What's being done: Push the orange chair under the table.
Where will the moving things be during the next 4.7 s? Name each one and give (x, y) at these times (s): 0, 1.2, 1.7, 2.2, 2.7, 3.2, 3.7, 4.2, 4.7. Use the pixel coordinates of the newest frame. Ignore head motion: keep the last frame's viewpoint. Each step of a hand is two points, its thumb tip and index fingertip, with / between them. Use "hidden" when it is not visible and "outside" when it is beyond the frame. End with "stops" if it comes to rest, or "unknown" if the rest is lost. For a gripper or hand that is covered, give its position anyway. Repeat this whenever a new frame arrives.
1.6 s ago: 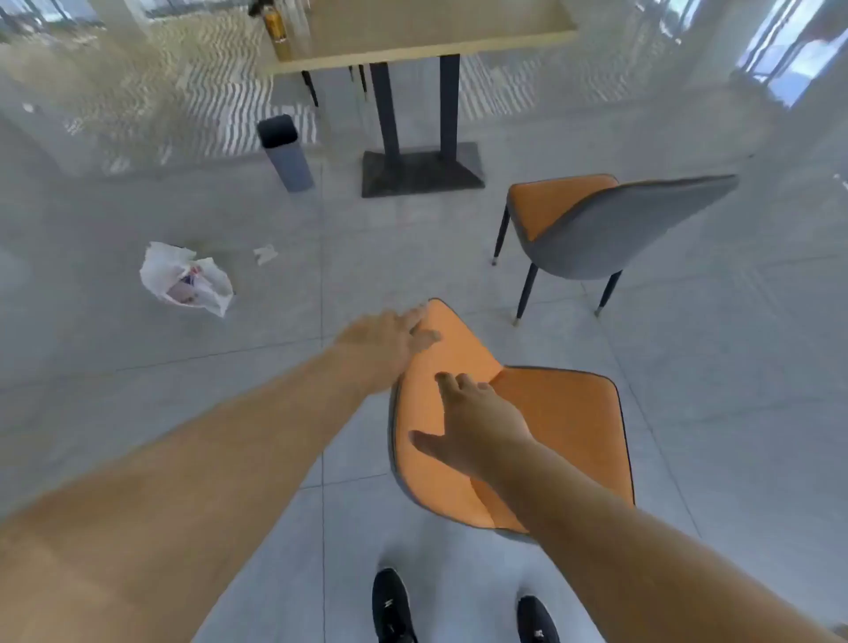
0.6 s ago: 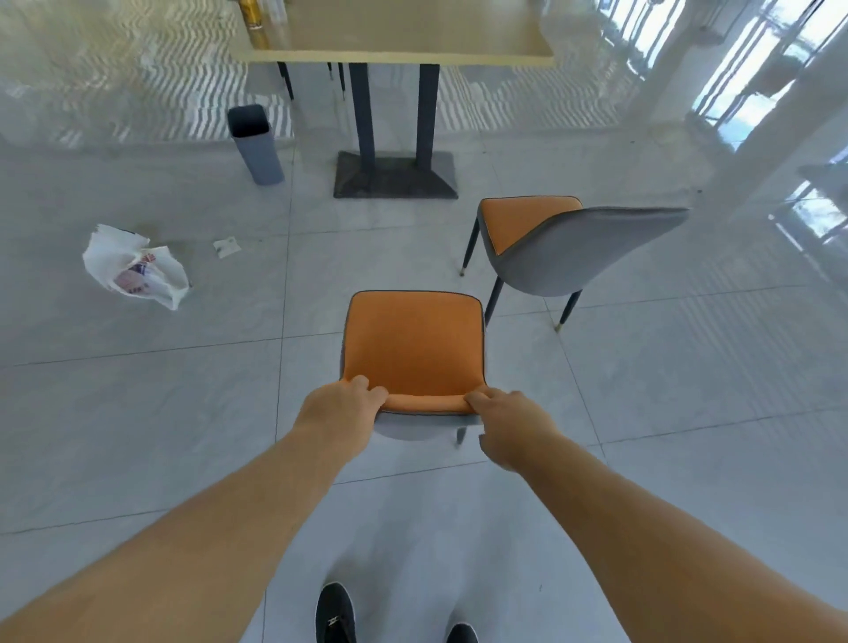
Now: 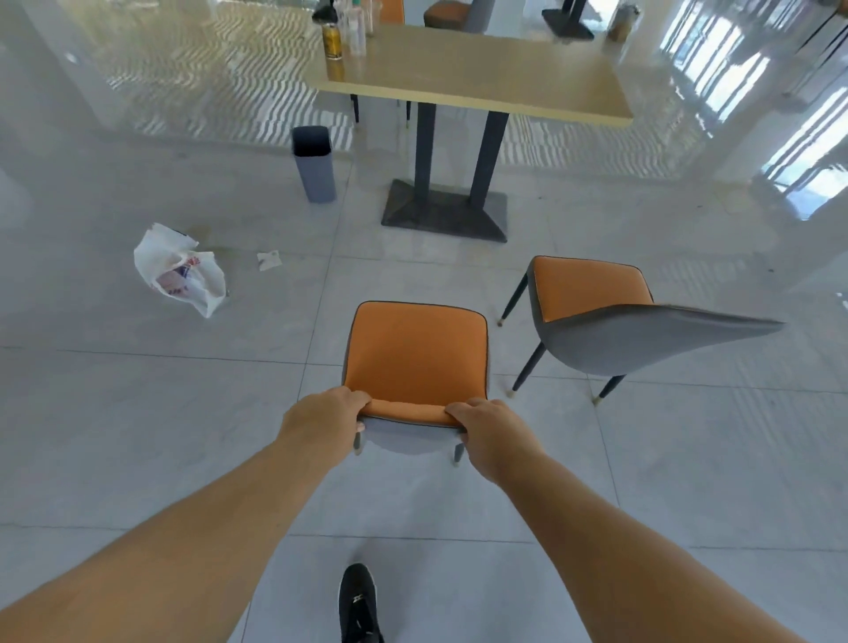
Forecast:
orange chair with grey back: (416, 371) (413, 174) (425, 163) (435, 183) (435, 183) (435, 183) (435, 183) (435, 183) (445, 153)
orange chair with grey back: (612, 322) (612, 322) (612, 322) (612, 322) (612, 322) (595, 322) (574, 245) (550, 182) (558, 170)
left hand: (359, 415)/(363, 408) (380, 143)/(382, 141) (400, 124)/(403, 120) (565, 148)/(566, 134) (745, 305)/(743, 272) (721, 314)/(695, 301) (645, 214)/(634, 209) (588, 152)/(577, 146) (517, 134)/(508, 119)
right hand: (461, 424)/(448, 413) (438, 145)/(431, 145) (463, 129)/(453, 127) (587, 173)/(599, 157) (776, 324)/(806, 292) (739, 323)/(724, 310) (661, 228)/(657, 226) (608, 158)/(603, 156) (586, 157)/(577, 153)

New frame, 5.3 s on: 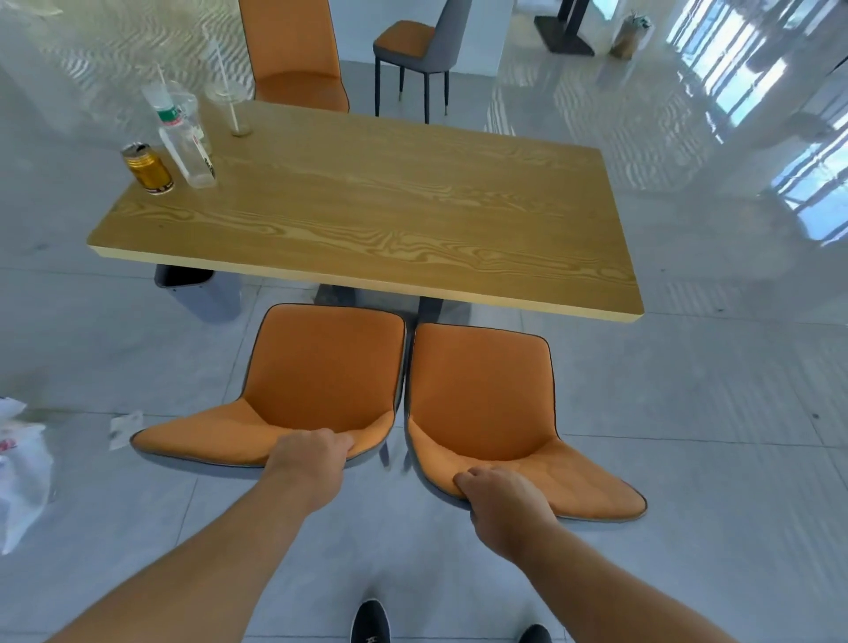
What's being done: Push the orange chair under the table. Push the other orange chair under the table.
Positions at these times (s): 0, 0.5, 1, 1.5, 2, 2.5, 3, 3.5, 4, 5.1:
orange chair with grey back: (302, 391) (277, 380) stops
orange chair with grey back: (424, 42) (424, 42) (424, 42) (424, 42) (424, 42) (424, 42) (424, 42) (424, 42) (424, 42) (433, 16)
left hand: (331, 452)/(340, 454) (428, 391)/(404, 355) outside outside outside outside outside outside outside outside
right hand: (475, 497)/(464, 491) (480, 418)/(499, 379) outside outside outside outside outside outside outside outside

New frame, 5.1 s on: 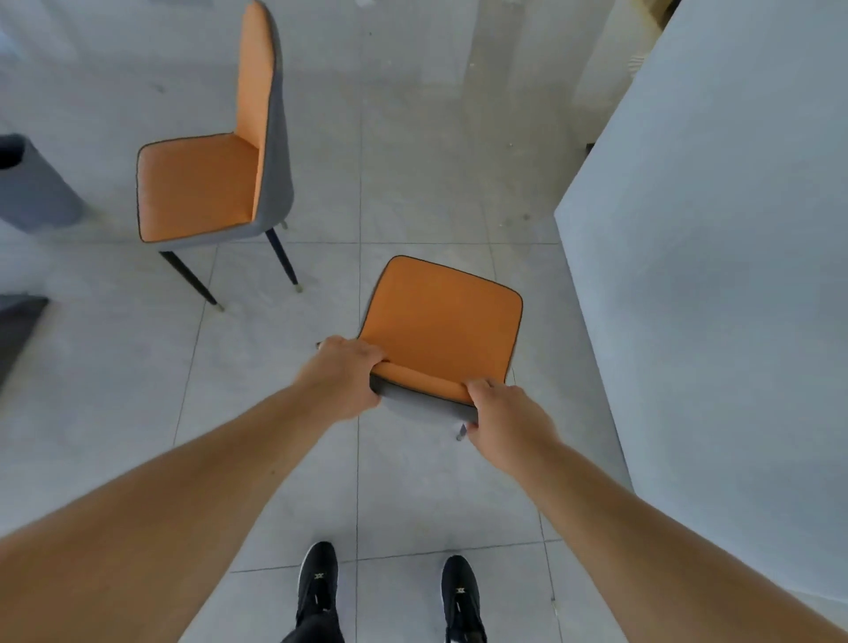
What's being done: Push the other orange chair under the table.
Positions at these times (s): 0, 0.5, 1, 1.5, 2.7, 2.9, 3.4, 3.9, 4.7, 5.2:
orange chair with grey back: (435, 338) (301, 362) outside outside outside stops
orange chair with grey back: (223, 166) (223, 166) (223, 166) (223, 166) (223, 166) (223, 166) (223, 166) (223, 166) (169, 115) (21, 168)
left hand: (378, 393)/(384, 363) (263, 447)/(249, 441) outside outside outside outside outside outside (211, 75)/(205, 74) (58, 151)/(51, 144)
right hand: (468, 420)/(468, 390) (360, 415)/(352, 401) outside outside outside outside outside outside (214, 40)/(202, 49) (73, 108)/(54, 107)

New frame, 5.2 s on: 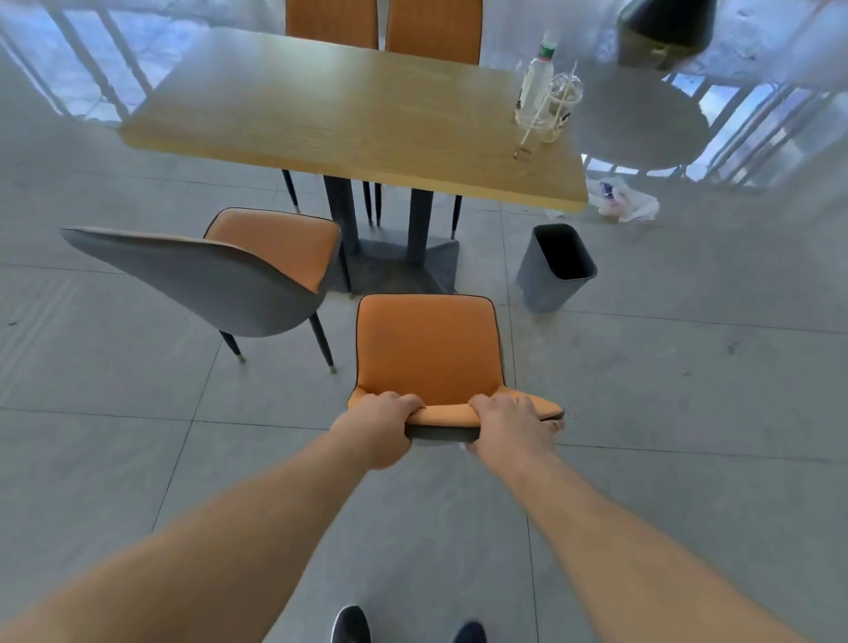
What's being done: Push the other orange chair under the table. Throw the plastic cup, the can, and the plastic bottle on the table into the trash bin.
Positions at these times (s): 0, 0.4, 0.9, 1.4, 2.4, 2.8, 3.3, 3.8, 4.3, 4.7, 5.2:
orange chair with grey back: (238, 274) (238, 274) (238, 274) (228, 249) (490, 137) stops
orange chair with grey back: (432, 365) (434, 286) (421, 267) (422, 274) (551, 159) stops
left hand: (403, 432)/(427, 413) (400, 316)/(420, 302) (379, 283)/(385, 260) (208, 257)/(210, 253) (377, 17)/outside outside outside outside outside outside (659, 2)/(609, 8)
right hand: (468, 438)/(472, 412) (451, 320)/(464, 302) (436, 296)/(450, 269) (376, 267)/(369, 270) (401, 29)/outside outside outside outside outside outside outside

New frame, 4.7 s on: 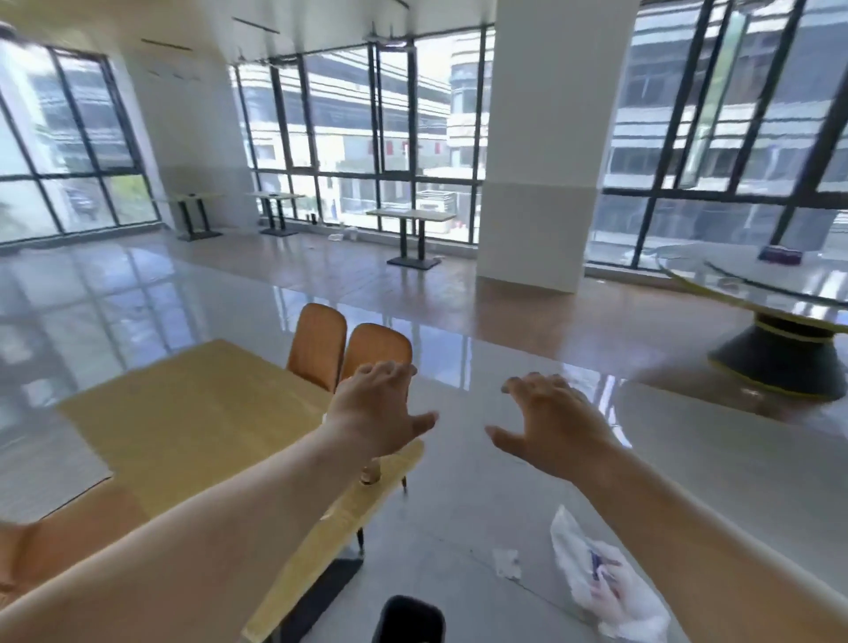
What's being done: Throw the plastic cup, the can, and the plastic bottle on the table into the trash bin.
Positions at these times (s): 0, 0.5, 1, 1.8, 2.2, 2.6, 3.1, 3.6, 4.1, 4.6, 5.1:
clear plastic cup with lid: (316, 479) (316, 479) (315, 481) (366, 576) hidden hidden hidden hidden hidden hidden hidden
clear plastic cup with white straw: (263, 501) (263, 501) (263, 501) (263, 501) (263, 501) (264, 508) (366, 566) hidden hidden hidden hidden
gold drink can: (369, 460) (369, 460) (369, 460) (369, 460) (369, 460) (369, 460) (369, 460) (369, 460) (367, 572) hidden hidden
clear plastic bottle with white cap: (333, 440) (333, 440) (333, 440) (333, 440) (333, 440) (333, 440) (333, 440) (333, 440) (333, 440) (333, 440) (351, 562)
left hand: (442, 409)/(412, 366) (268, 451)/(229, 441) (295, 546)/(248, 552) (287, 548)/(249, 552) (285, 546)/(246, 549) (287, 549)/(248, 550) (287, 549)/(259, 547) (286, 552)/(257, 550) (287, 552)/(259, 549) stops
right hand: (485, 428)/(505, 390) (303, 455)/(309, 426) (313, 492)/(314, 452) (371, 589)/(345, 550) (304, 525)/(301, 493) (262, 520)/(257, 486) (367, 585)/(345, 545) (363, 470)/(378, 437) (365, 581)/(345, 548) (327, 458)/(346, 427) (353, 577)/(333, 550)

